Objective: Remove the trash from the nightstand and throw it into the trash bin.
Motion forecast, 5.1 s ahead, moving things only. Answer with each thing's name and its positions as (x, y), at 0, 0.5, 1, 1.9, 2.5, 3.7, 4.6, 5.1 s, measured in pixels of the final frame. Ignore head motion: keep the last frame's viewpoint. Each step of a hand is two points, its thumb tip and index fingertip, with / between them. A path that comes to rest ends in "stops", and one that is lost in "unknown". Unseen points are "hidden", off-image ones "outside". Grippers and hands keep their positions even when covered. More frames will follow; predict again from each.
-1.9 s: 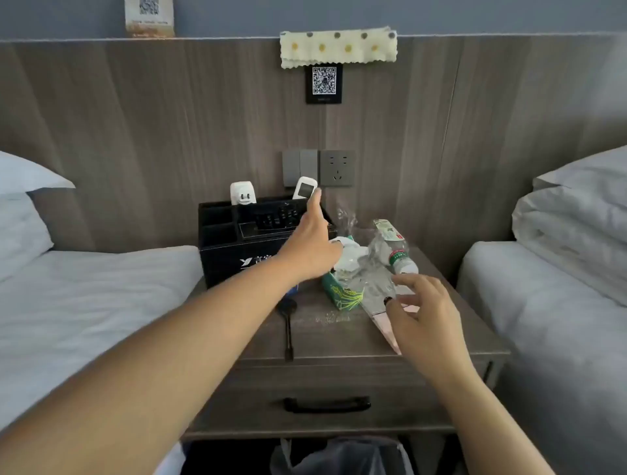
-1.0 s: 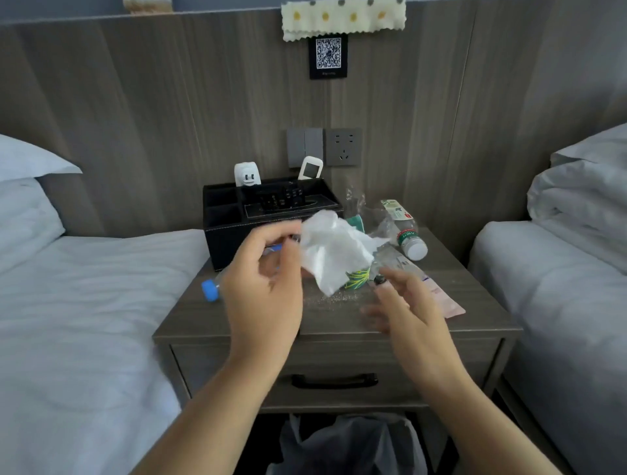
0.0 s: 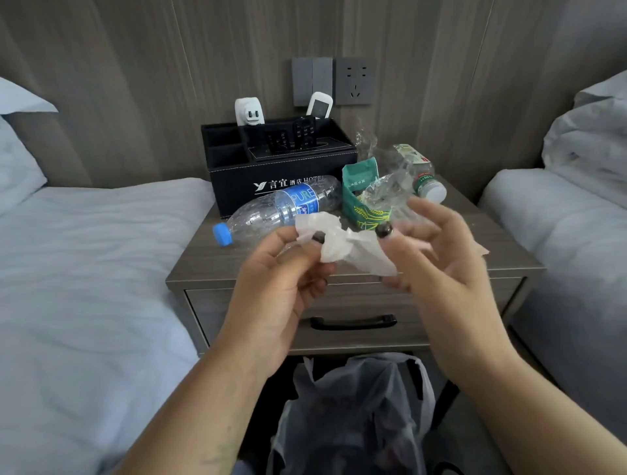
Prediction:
white tissue: (345, 245) (358, 280) (338, 429) hidden hidden hidden hidden hidden
black plastic spoon: (316, 242) (316, 242) (316, 242) (311, 231) (377, 226) (356, 406) outside outside
clear plastic bag: (386, 184) (386, 184) (386, 184) (386, 184) (386, 184) (356, 171) (375, 211) (378, 254)
left hand: (323, 244)/(327, 231) (360, 276)/(357, 255) (341, 418)/(336, 416) (304, 236)/(293, 218) (343, 240)/(346, 215) (330, 199)/(330, 192) (260, 245)/(287, 242) (356, 284)/(320, 194)
right hand: (372, 240)/(390, 207) (370, 295)/(362, 283) (413, 388)/(414, 378) (351, 257)/(339, 245) (379, 226)/(376, 215) (355, 378)/(344, 375) (409, 206)/(425, 185) (378, 249)/(368, 222)

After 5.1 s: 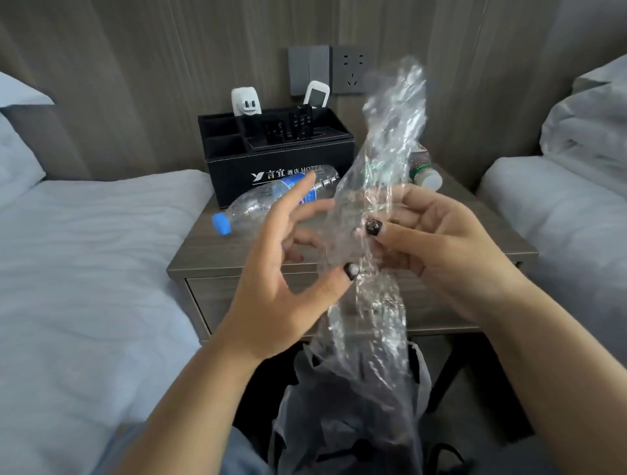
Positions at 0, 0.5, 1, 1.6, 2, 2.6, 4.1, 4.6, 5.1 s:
clear plastic bag: (372, 240) (375, 223) (372, 253) (357, 293) (344, 288) (352, 282) (354, 257) (350, 275) (338, 432)
left hand: (350, 268)/(314, 181) (364, 278)/(350, 213) (363, 281)/(354, 236) (322, 233)/(358, 255) (336, 251)/(325, 230) (338, 266)/(324, 237) (341, 263)/(339, 244) (344, 263)/(348, 254) (350, 424)/(346, 410)
right hand: (372, 234)/(362, 208) (401, 228)/(411, 200) (399, 244)/(400, 234) (394, 263)/(365, 258) (361, 263)/(363, 235) (397, 256)/(380, 218) (366, 258)/(374, 217) (375, 278)/(350, 259) (398, 360)/(380, 361)

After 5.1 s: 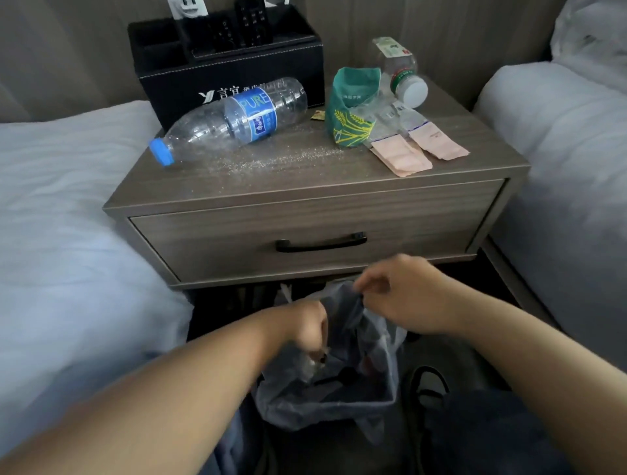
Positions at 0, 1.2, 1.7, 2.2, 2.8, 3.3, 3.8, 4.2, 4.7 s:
green snack wrapper: (352, 107) (352, 107) (352, 107) (340, 95) (298, 146) (333, 235) (322, 260) (346, 188) (341, 210)
left hand: (326, 355)/(323, 343) (324, 341)/(300, 297) (318, 157)/(323, 123) (285, 141)/(293, 113) (309, 158)/(279, 122) (326, 256)/(340, 202) (312, 207)/(321, 192) (311, 132)/(322, 123) (338, 173)/(346, 153)
right hand: (367, 291)/(351, 294) (398, 357)/(411, 315) (380, 123)/(378, 101) (346, 128)/(344, 84) (338, 251)/(322, 200) (393, 206)/(378, 187) (356, 203)/(346, 184) (351, 147)/(328, 128) (360, 142)/(365, 125)

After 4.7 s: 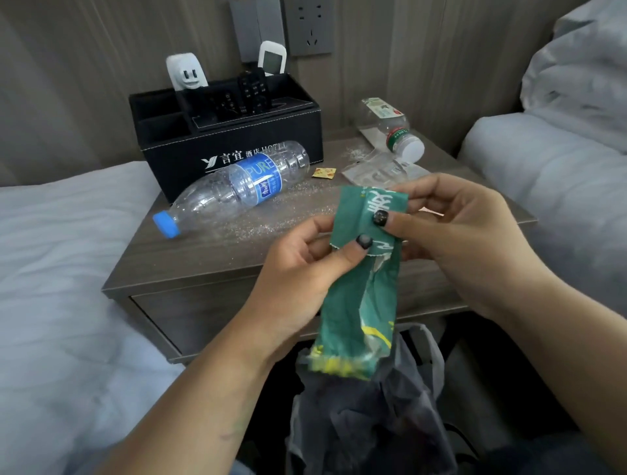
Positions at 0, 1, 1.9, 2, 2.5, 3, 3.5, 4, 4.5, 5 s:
green snack wrapper: (362, 279) (357, 258) (357, 258) (357, 272) (374, 256) (348, 259) (377, 259) (400, 310) (375, 417) (360, 421)
left hand: (363, 250)/(365, 225) (334, 227)/(359, 227) (339, 245)/(353, 241) (342, 270)/(349, 239) (363, 269)/(368, 255) (342, 241)/(347, 243) (352, 251)/(358, 241) (377, 301)/(381, 297) (358, 392)/(355, 397) (401, 311)/(404, 283)
right hand: (381, 216)/(384, 199) (381, 238)/(382, 248) (381, 251)/(376, 253) (391, 260)/(373, 266) (394, 255)/(389, 247) (376, 262)/(358, 247) (395, 260)/(395, 251) (412, 301)/(415, 297) (423, 382)/(421, 370) (438, 234)/(424, 233)

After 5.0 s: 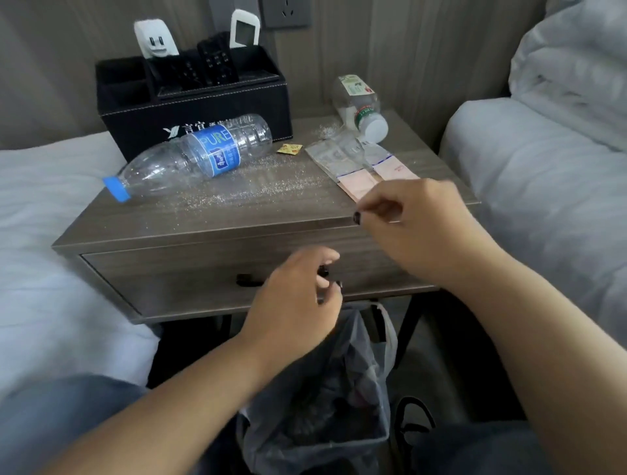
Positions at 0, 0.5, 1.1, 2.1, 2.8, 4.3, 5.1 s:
green snack wrapper: (304, 387) (291, 390) stops
pink and clear wrapper: (358, 165) (351, 162) (301, 102) (274, 267) (239, 306) (267, 278) (262, 248)
left hand: (337, 284)/(344, 258) (286, 219)/(295, 193) (250, 170)/(247, 159) (263, 225)/(273, 217) (229, 200)/(239, 174) (246, 210)/(259, 203) (245, 195)/(276, 214)
right hand: (368, 209)/(357, 209) (356, 182)/(378, 158) (367, 136)/(344, 105) (310, 216)/(297, 211) (294, 210)/(263, 179) (285, 221)/(278, 212) (291, 224)/(280, 203)

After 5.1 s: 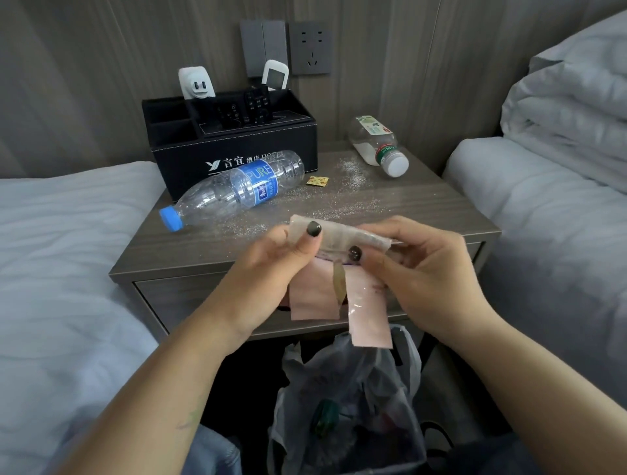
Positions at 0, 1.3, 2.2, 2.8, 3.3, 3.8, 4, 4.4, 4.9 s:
pink and clear wrapper: (341, 274) (343, 293) (355, 418) (358, 407) stops
small yellow packet: (317, 181) (317, 181) (317, 181) (317, 181) (337, 177) (367, 172) (362, 214) (358, 310) (368, 402)
left hand: (323, 228)/(338, 243) (328, 307)/(329, 291) (350, 413)/(338, 394) (356, 301)/(356, 292) (320, 181)/(335, 177) (362, 171)/(364, 162) (350, 209)/(351, 206) (196, 234)/(179, 198) (179, 222)/(175, 196)
right hand: (356, 252)/(351, 234) (363, 305)/(354, 283) (398, 382)/(393, 370) (364, 282)/(362, 270) (380, 275)/(381, 274) (381, 226)/(386, 239) (364, 210)/(363, 205) (355, 294)/(361, 304) (342, 316)/(328, 307)

